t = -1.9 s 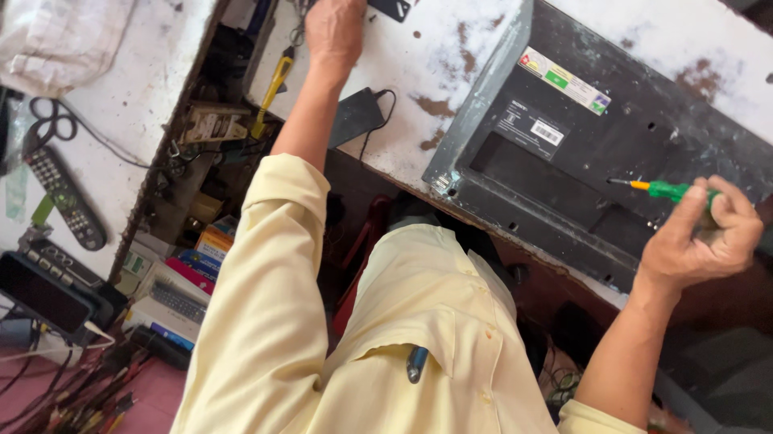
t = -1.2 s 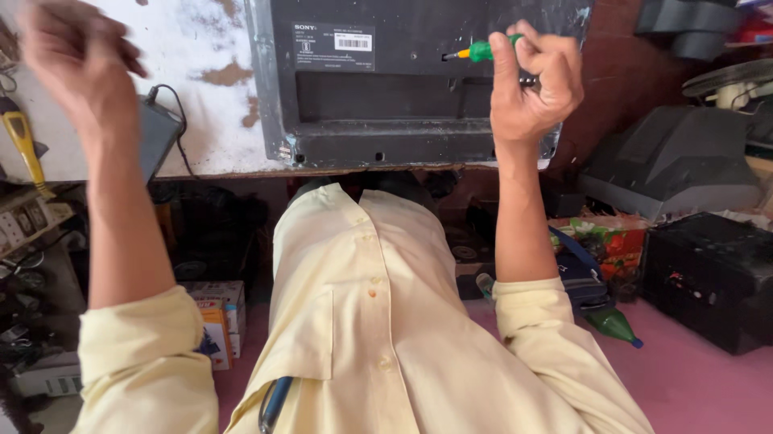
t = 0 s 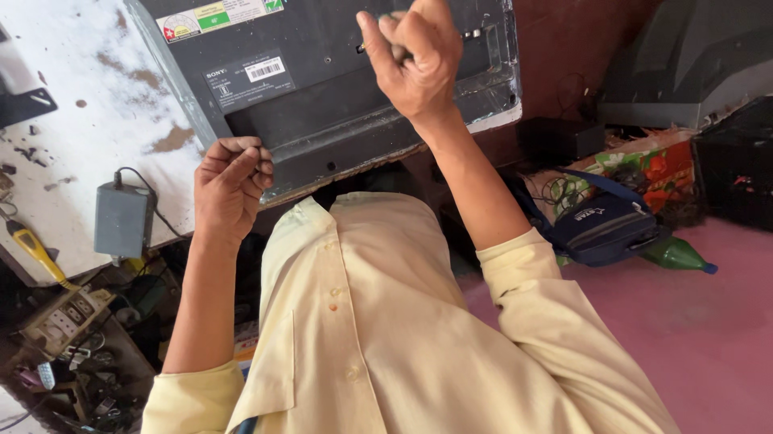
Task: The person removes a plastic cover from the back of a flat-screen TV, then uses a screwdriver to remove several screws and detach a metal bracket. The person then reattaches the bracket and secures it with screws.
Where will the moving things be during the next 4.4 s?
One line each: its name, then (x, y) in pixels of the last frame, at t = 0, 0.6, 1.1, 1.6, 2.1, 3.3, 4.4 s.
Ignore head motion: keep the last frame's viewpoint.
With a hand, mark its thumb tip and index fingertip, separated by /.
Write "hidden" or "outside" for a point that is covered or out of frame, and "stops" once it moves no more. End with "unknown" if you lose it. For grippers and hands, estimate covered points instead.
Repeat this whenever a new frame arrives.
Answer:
green-handled screwdriver: hidden (325, 91) (322, 96) (318, 98) (333, 71) (419, 122) (412, 75)
left hand: (251, 151)/(251, 146) (264, 168)/(265, 162) (257, 181)/(259, 177) (276, 169)/(274, 161) (292, 142)/(294, 141) (350, 122)/(356, 121) (325, 137)/(325, 127)
right hand: (357, 23)/(386, 34) (317, 86)/(342, 88) (323, 78)/(354, 82) (322, 86)/(342, 91) (324, 85)/(338, 59) (415, 128)/(461, 94) (413, 78)/(431, 54)

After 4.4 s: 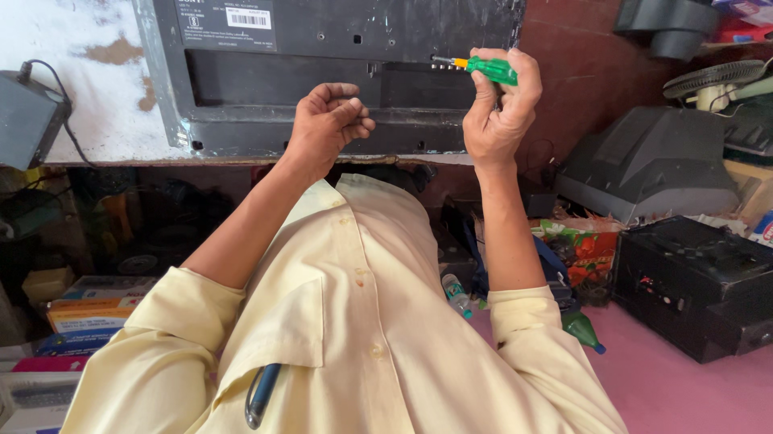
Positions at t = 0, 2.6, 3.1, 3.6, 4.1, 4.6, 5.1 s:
green-handled screwdriver: (481, 68) hidden (453, 64) (453, 41) (444, 50) (439, 39) (439, 43)
left hand: (354, 99)/(356, 89) outside (234, 75)/(234, 79) (291, 75)/(288, 79) (302, 80)/(303, 76) (303, 81)/(301, 78) (307, 87)/(305, 83)

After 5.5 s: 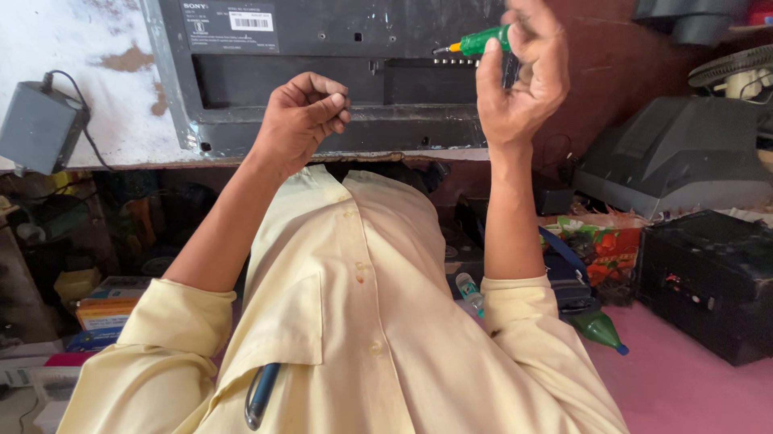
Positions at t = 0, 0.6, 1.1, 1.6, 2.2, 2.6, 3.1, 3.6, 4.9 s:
green-handled screwdriver: (475, 45) (478, 36) (477, 33) (472, 39) (461, 39) (475, 25) (543, 89) (567, 96) (583, 27)
left hand: (339, 95)/(337, 92) (339, 93)/(339, 90) (341, 93)/(342, 89) (344, 94)/(344, 91) (348, 96)/(347, 93) (357, 91)/(357, 89) (436, 64)/(440, 63) (457, 70)/(461, 71) (395, 83)/(394, 73)
right hand: (490, 36)/(510, 57) (487, 30)/(510, 48) (482, 23)/(509, 47) (489, 16)/(508, 44) (483, 22)/(502, 47) (458, 26)/(510, 1) (553, 93)/(628, 84) (575, 99)/(643, 89) (574, 29)/(628, 8)

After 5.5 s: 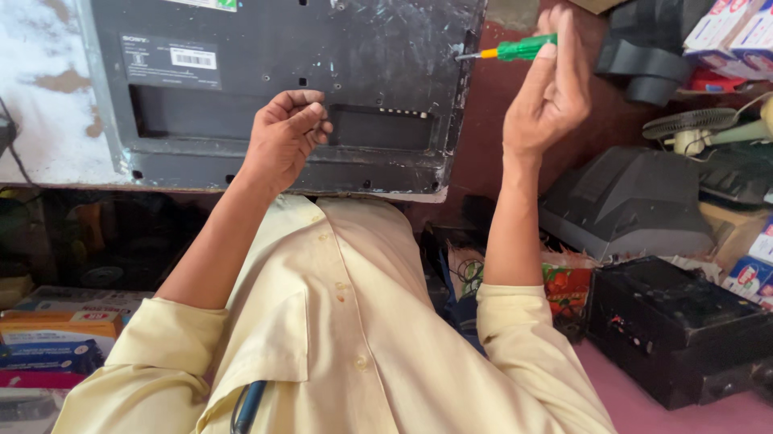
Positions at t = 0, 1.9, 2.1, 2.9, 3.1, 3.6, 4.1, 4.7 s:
green-handled screwdriver: (511, 51) hidden hidden (465, 64) (471, 62) (455, 65) (440, 56) (415, 51)
black metal bracket with arrow cutout: hidden outside outside outside (104, 14) (156, 41) (200, 22) (215, 27)
left hand: (317, 105)/(317, 97) outside outside outside outside (135, 30)/outside (200, 34)/outside (193, 26)/outside

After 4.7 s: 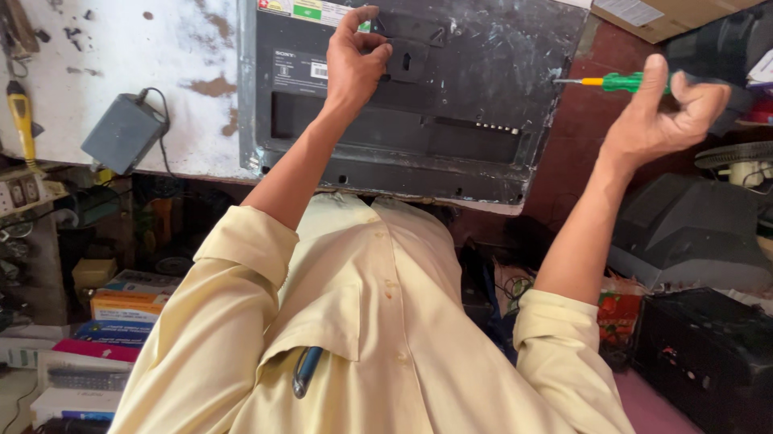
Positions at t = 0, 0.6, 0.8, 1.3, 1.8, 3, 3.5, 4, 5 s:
green-handled screwdriver: (616, 82) (600, 77) (604, 73) (606, 66) (603, 74) (603, 82) (596, 71) (601, 70) (581, 107)
black metal bracket with arrow cutout: (405, 51) (413, 51) (414, 52) (412, 51) (411, 48) (408, 53) (407, 50) (408, 52) (421, 59)
left hand: (387, 50)/(374, 11) (396, 50)/(382, 11) (395, 49)/(382, 12) (394, 48)/(382, 11) (391, 47)/(377, 8) (388, 49)/(368, 8) (387, 45)/(371, 23) (388, 48)/(371, 20) (348, 32)/(328, 7)
right hand: (659, 63)/(671, 92) (640, 55)/(651, 87) (641, 57)/(652, 85) (638, 58)/(649, 82) (640, 55)/(647, 83) (643, 66)/(648, 92) (636, 59)/(634, 85) (638, 60)/(638, 83) (611, 93)/(593, 100)

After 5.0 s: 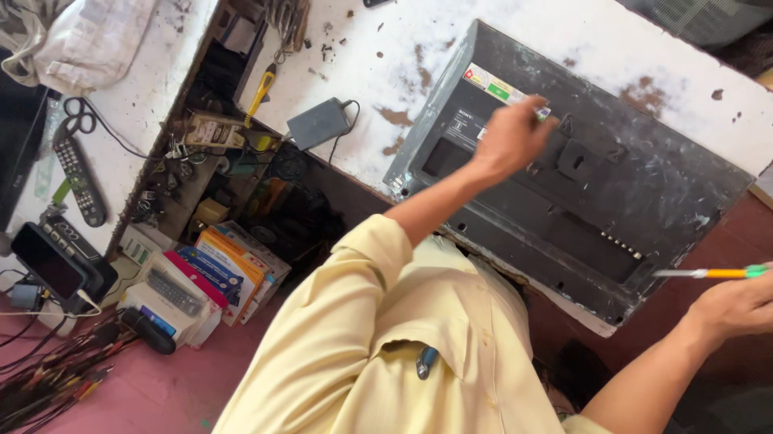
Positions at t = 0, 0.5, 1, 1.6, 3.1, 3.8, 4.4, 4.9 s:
green-handled screwdriver: (743, 272) (600, 241) (645, 241) (681, 196) hidden (677, 170) (673, 163) (669, 166)
black metal slotted mounting plate: (376, 2) (415, 18) (452, 33) (635, 137) (622, 148) (626, 149) (633, 146) (629, 154)
left hand: (550, 121)/(542, 100) outside (458, 11)/(445, 0) (619, 142)/(617, 142) (595, 115)/(590, 121) (593, 130)/(582, 118) (575, 192)/(628, 113) (571, 190)/(637, 124)
right hand: outside/(760, 272) (596, 247)/(616, 217) (628, 223)/(645, 219) (653, 173)/(670, 162) (650, 148)/(662, 155) (649, 159)/(661, 158) (647, 158)/(661, 155) (640, 166)/(661, 152)

